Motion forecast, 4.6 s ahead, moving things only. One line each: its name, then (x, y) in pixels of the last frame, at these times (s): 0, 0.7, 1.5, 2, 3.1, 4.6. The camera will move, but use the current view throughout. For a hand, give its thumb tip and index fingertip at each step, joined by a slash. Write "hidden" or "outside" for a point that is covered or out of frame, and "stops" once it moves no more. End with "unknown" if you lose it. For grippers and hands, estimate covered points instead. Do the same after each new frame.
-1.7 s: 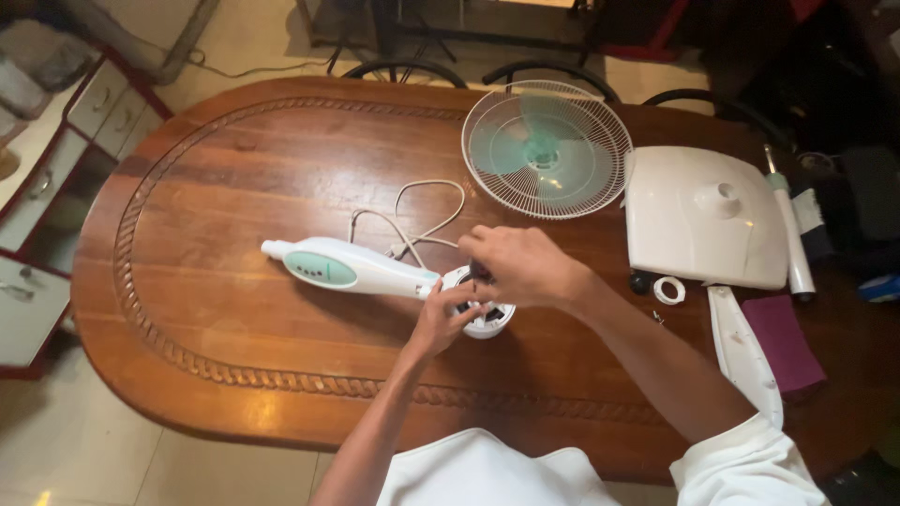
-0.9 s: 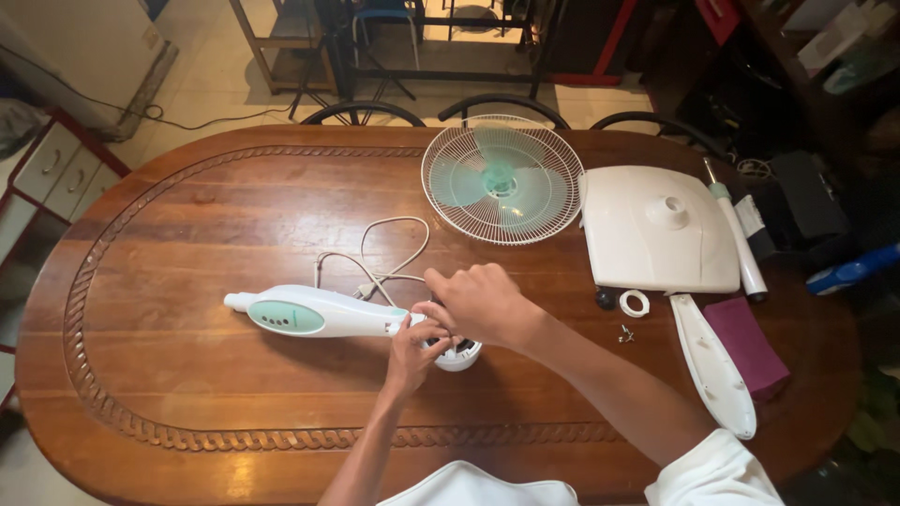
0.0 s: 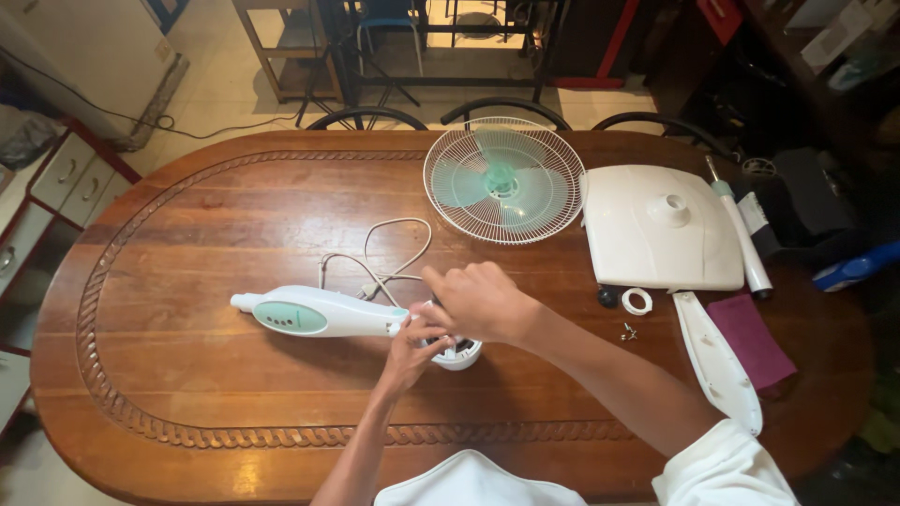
screwdriver with red and black handle: (439, 304) (442, 314) (469, 287) (496, 264) (498, 269) (473, 289)
left hand: (451, 343)/(447, 337) (458, 340)/(452, 333) (445, 341)/(454, 326) (472, 342)/(455, 323) (483, 335)/(465, 301) (477, 330)/(467, 303)
right hand: (420, 309)/(442, 287) (439, 326)/(439, 312) (459, 296)/(457, 259) (501, 256)/(505, 224) (485, 246)/(495, 251) (451, 273)/(473, 272)

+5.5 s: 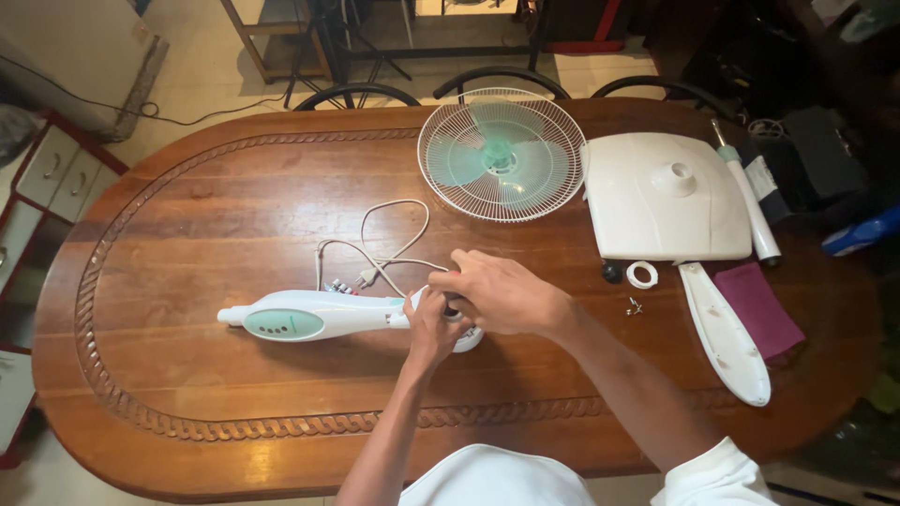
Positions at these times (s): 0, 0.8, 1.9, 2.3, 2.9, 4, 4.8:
screwdriver with red and black handle: (453, 298) (456, 279) (458, 275) (455, 280) (461, 287) hidden (459, 282)
right hand: (452, 307)/(442, 288) (449, 282)/(455, 262) (452, 284)/(453, 259) (451, 283)/(451, 261) (465, 295)/(444, 276) (437, 275)/(454, 264) (469, 288)/(443, 265)

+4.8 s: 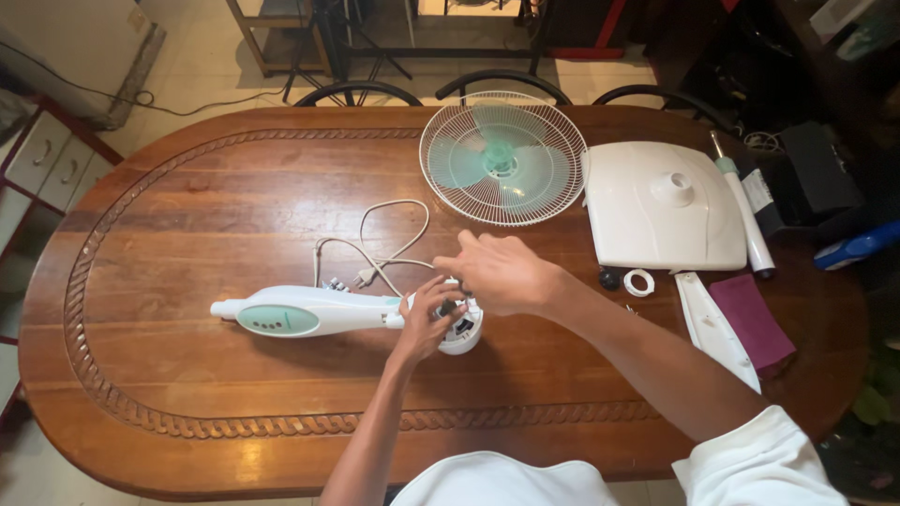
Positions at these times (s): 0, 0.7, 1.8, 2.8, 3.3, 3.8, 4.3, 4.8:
right hand: (473, 292)/(446, 268) (483, 294)/(452, 269) (456, 288)/(455, 263) (444, 280)/(444, 254) (443, 303)/(443, 275) (453, 304)/(441, 268) (441, 273)/(465, 255) (439, 273)/(460, 256)

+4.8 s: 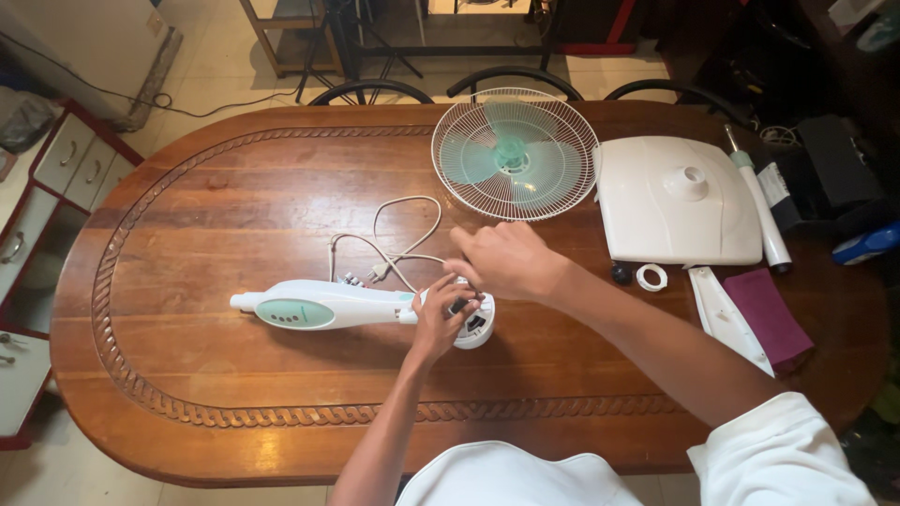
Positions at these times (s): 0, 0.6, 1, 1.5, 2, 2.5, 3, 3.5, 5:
right hand: (454, 266)/(474, 250) (456, 274)/(478, 255) (458, 304)/(452, 262) (449, 276)/(470, 258) (448, 271)/(471, 250) (450, 280)/(472, 256) (455, 279)/(451, 258) (457, 283)/(461, 257) (468, 281)/(481, 257)

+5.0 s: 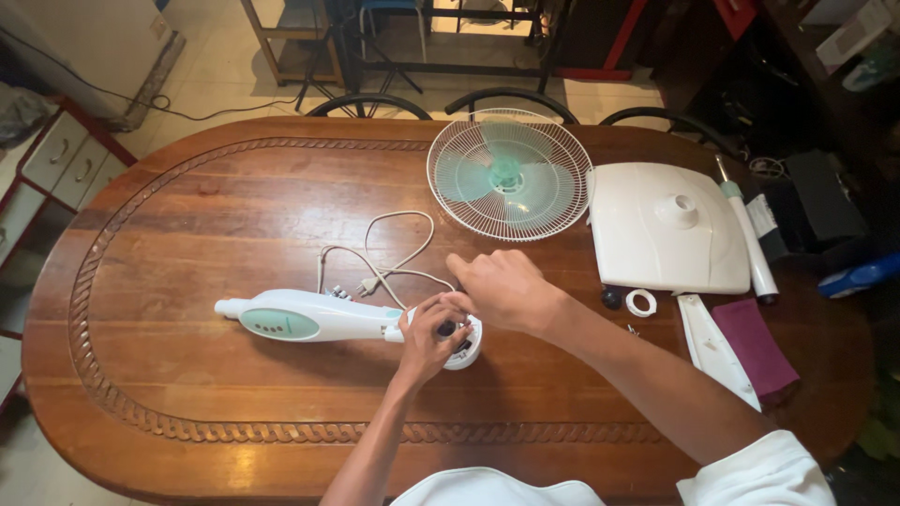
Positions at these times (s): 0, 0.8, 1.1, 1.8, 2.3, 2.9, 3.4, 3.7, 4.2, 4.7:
screwdriver with red and black handle: (463, 298) (480, 277) (477, 274) (469, 274) (444, 299) (436, 298) (429, 298) (426, 280) (439, 283) (435, 295)
left hand: (469, 333)/(461, 323) (463, 336)/(456, 304) (465, 332)/(444, 298) (465, 338)/(447, 312) (464, 337)/(444, 312) (464, 334)/(448, 305) (462, 335)/(445, 305) (465, 340)/(449, 305) (438, 320)/(443, 302) (415, 305)/(416, 297)
right hand: (454, 301)/(469, 276) (467, 288)/(484, 268) (467, 279)/(480, 260) (454, 279)/(467, 258) (420, 281)/(439, 265) (415, 287)/(429, 274) (430, 300)/(406, 280) (411, 281)/(427, 261) (419, 282)/(435, 271) (432, 303)/(439, 292)

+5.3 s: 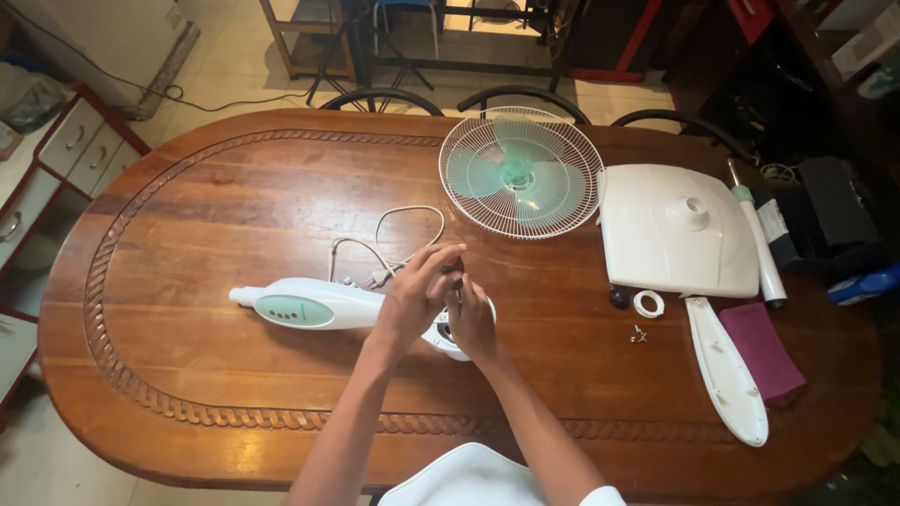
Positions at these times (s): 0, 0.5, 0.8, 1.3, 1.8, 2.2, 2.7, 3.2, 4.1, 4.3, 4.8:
screwdriver with red and black handle: (457, 280) (459, 270) (455, 268) (461, 262) (457, 269) (458, 262) (471, 262) (469, 257) stops
left hand: (450, 278)/(460, 246) (454, 271)/(464, 238) (474, 255)/(450, 237) (467, 257)/(467, 225) (479, 257)/(465, 237) (474, 250)/(454, 234) (488, 255)/(470, 237) (478, 257)/(468, 233) (473, 252)/(458, 222) (474, 256)/(465, 237) (471, 256)/(466, 223)

